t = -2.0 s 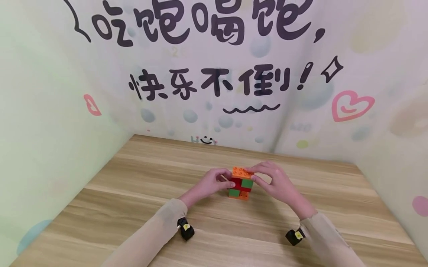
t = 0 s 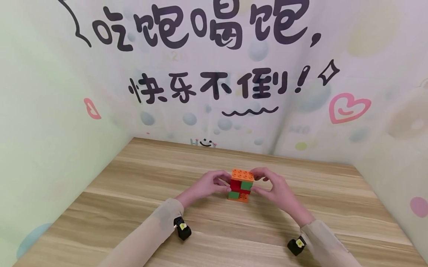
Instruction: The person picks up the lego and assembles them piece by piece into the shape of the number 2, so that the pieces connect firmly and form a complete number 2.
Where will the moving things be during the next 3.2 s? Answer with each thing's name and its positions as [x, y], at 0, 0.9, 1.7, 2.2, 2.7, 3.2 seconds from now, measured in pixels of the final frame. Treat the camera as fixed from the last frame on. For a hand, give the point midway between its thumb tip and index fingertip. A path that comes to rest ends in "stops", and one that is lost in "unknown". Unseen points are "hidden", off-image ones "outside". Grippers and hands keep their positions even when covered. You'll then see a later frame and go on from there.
left hand: [231, 184] [231, 182] [232, 188] [233, 189] [234, 192] [235, 194]

